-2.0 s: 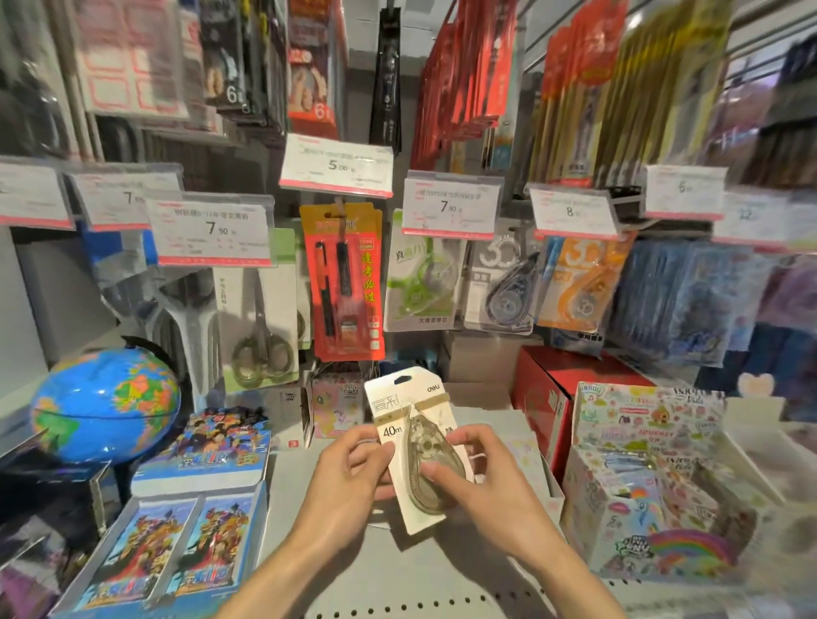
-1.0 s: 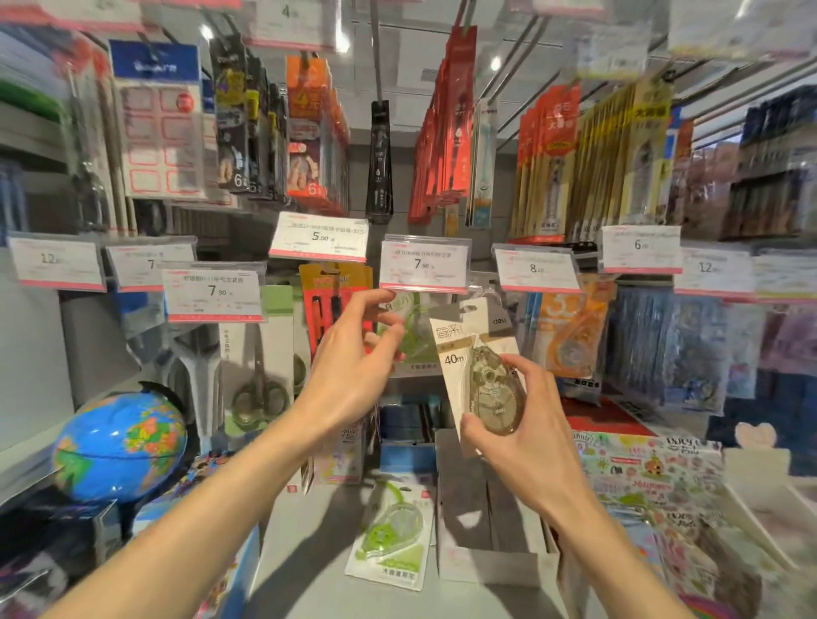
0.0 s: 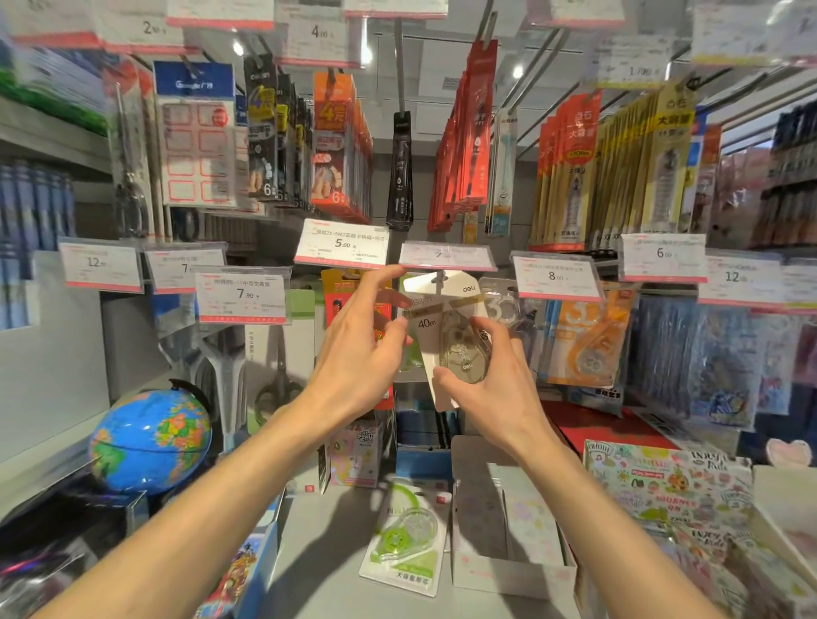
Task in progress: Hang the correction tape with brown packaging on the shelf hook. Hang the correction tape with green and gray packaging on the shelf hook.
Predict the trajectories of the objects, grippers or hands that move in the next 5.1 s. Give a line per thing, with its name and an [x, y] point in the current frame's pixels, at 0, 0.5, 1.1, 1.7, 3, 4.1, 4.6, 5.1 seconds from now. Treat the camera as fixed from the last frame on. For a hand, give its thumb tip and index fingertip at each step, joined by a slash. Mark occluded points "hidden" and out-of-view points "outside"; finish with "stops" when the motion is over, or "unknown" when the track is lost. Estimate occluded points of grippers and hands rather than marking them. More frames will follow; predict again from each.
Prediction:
brown correction tape pack: [452, 340] [438, 346] [432, 330] [432, 330] [432, 330] hidden hidden hidden
green correction tape pack: [407, 535] [407, 535] [407, 535] [402, 532] [424, 416] [446, 334] [440, 346] [438, 340]
left hand: [402, 315]/[408, 264] [419, 366]/[415, 325] [388, 420]/[388, 384] [371, 529]/[373, 516] [388, 424]/[391, 400] [405, 324]/[408, 264] [416, 342]/[405, 299] [418, 351]/[414, 295]
right hand: [437, 367]/[472, 311] [447, 368]/[458, 340] [460, 413]/[472, 375] [433, 539]/[409, 510] [443, 428]/[462, 383] [465, 334]/[489, 299] [465, 343]/[481, 302] [453, 359]/[470, 303]

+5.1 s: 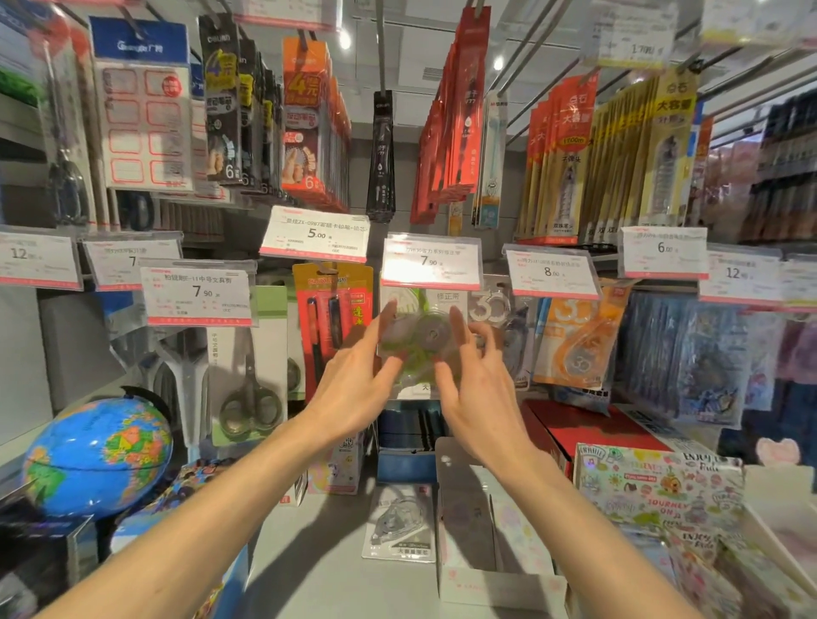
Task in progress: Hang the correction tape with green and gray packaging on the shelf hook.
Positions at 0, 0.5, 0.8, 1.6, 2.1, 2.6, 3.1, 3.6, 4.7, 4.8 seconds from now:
gray correction tape pack: [401, 522] [401, 522] [401, 522] [368, 536] [344, 518] [392, 526] [573, 486] [623, 427] [565, 350] [556, 344]
8.00 price tag: [551, 272] [551, 272] [551, 272] [551, 272] [551, 272] [551, 272] [551, 272] [551, 272] [544, 257] [544, 255]
left hand: [402, 353]/[397, 291] [377, 400]/[370, 346] [374, 505]/[364, 482] [363, 541]/[349, 517] [344, 531]/[331, 500] [354, 505]/[360, 506] [501, 460]/[506, 463] [549, 398]/[555, 404] [522, 268]/[519, 253] [523, 268]/[523, 254]
right hand: [439, 361]/[458, 300] [434, 393]/[446, 355] [433, 481]/[434, 457] [426, 530]/[424, 520] [367, 505]/[383, 477] [416, 518]/[422, 463] [572, 478]/[564, 418] [620, 423]/[616, 361] [584, 340]/[594, 296] [574, 334]/[581, 297]

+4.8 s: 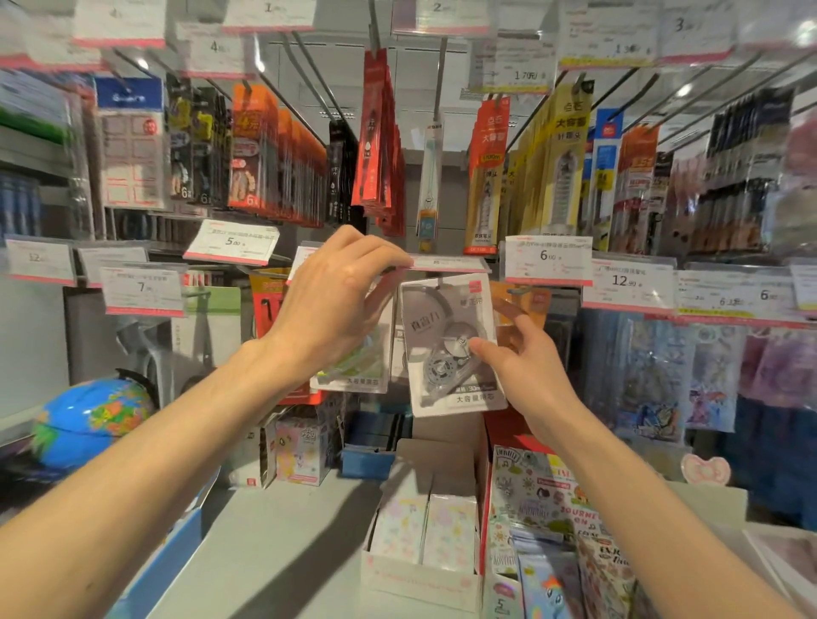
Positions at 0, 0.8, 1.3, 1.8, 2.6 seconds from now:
gray correction tape pack: [452, 345] [435, 352] stops
8.00 price tag: [447, 263] [439, 284] stops
left hand: [400, 272]/[406, 260] [381, 357]/[382, 338] [417, 357]/[403, 310] [390, 378]/[389, 338] [393, 367]/[386, 325]
right hand: [471, 336]/[492, 303] [452, 340]/[475, 305] [441, 360]/[462, 322] [444, 372]/[459, 328] [437, 382]/[455, 335]

